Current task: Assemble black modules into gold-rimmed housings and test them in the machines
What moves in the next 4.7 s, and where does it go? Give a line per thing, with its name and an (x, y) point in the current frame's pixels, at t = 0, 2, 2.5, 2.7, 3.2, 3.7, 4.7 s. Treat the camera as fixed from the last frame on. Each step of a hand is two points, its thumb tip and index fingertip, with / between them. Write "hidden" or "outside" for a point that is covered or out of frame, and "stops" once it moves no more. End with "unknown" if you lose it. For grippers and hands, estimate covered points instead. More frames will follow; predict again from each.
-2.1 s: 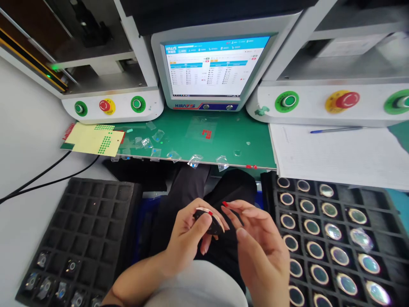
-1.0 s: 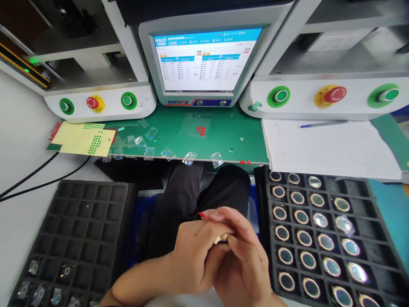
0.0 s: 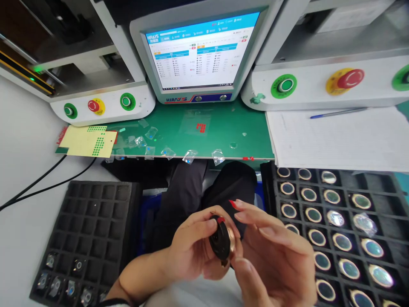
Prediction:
gold-rimmed watch with black back: (222, 240) (184, 139) stops
gold-rimmed watch with black back: (79, 265) (79, 265) (72, 276) (73, 274) (149, 229) (214, 235) (215, 227)
left hand: (218, 219)/(232, 237) (76, 248)/(73, 250) (83, 269)/(79, 269) (80, 269)/(74, 270) (158, 225)/(150, 219) (203, 263)/(212, 230) (221, 246)/(222, 212)

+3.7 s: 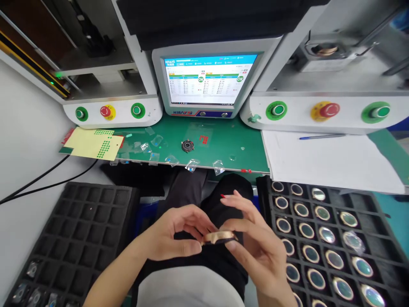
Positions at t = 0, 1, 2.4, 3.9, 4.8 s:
gold-rimmed watch with black back: (219, 237) (220, 228) (226, 236) (224, 230) (230, 240)
left hand: (211, 259)/(217, 232) (227, 246)/(228, 213) (225, 249)/(234, 217) (230, 232)/(241, 236) (233, 242)/(247, 229)
right hand: (224, 237)/(219, 233) (239, 236)/(254, 226) (231, 241)/(234, 207) (232, 227)/(224, 218) (236, 225)/(226, 230)

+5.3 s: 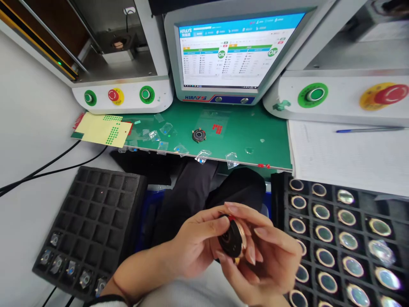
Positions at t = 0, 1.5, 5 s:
gold-rimmed watch with black back: (199, 135) (197, 133) (202, 115)
gold-rimmed watch with black back: (231, 238) (236, 184) (225, 119)
gold-rimmed watch with black back: (118, 44) (118, 44) (156, 112)
gold-rimmed watch with black back: outside outside (310, 113)
left hand: (230, 214)/(241, 237) (190, 137)/(203, 129) (156, 100)/(159, 98)
right hand: (224, 249)/(259, 234) (233, 189)/(256, 179) (285, 113)/(286, 113)

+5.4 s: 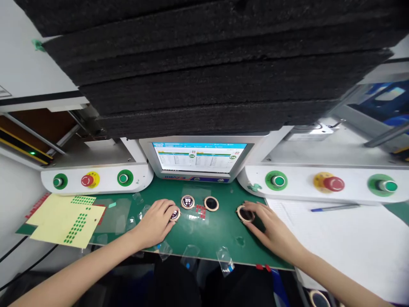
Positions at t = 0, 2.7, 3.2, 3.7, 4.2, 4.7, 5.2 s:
gold-rimmed watch with black back: (173, 213) (173, 211) (173, 211) (173, 211) (177, 216) (169, 296) hidden

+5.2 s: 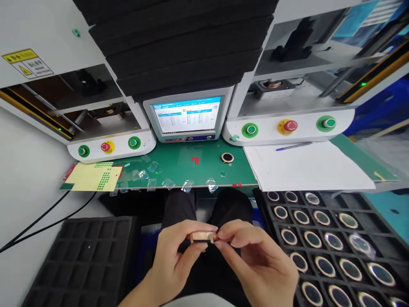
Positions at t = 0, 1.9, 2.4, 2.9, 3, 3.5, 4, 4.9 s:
gold-rimmed watch with black back: (203, 236) (208, 243) (171, 206) (185, 212) (190, 212) (202, 219) (203, 220) (378, 232)
clear protective film with blue tab: (212, 185) (212, 185) (212, 185) (217, 195) (216, 207) (204, 222) (206, 222) hidden
right hand: (219, 240)/(234, 251) (224, 245)/(227, 254) (211, 191)/(214, 197) (220, 198)/(220, 214) (222, 210)/(225, 230) (209, 229)/(215, 251) (209, 227)/(211, 246) (361, 230)/(372, 234)

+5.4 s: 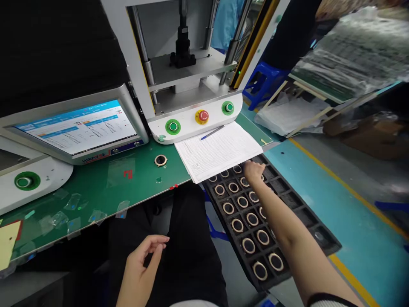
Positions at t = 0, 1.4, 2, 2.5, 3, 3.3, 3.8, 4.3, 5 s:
gold-rimmed watch with black back: (160, 160) (139, 216) (125, 284) (129, 304) (130, 301) (129, 304) (85, 262) (121, 232) (127, 267)
clear protective film with blue tab: (122, 209) (122, 209) (122, 209) (122, 209) (122, 209) (122, 209) (122, 209) (122, 209) (150, 233)
left hand: (164, 241)/(167, 241) (126, 272)/(143, 270) (107, 304)/(115, 295) outside outside outside (69, 273)/(79, 261) (106, 237)/(120, 229) (115, 280)/(124, 265)

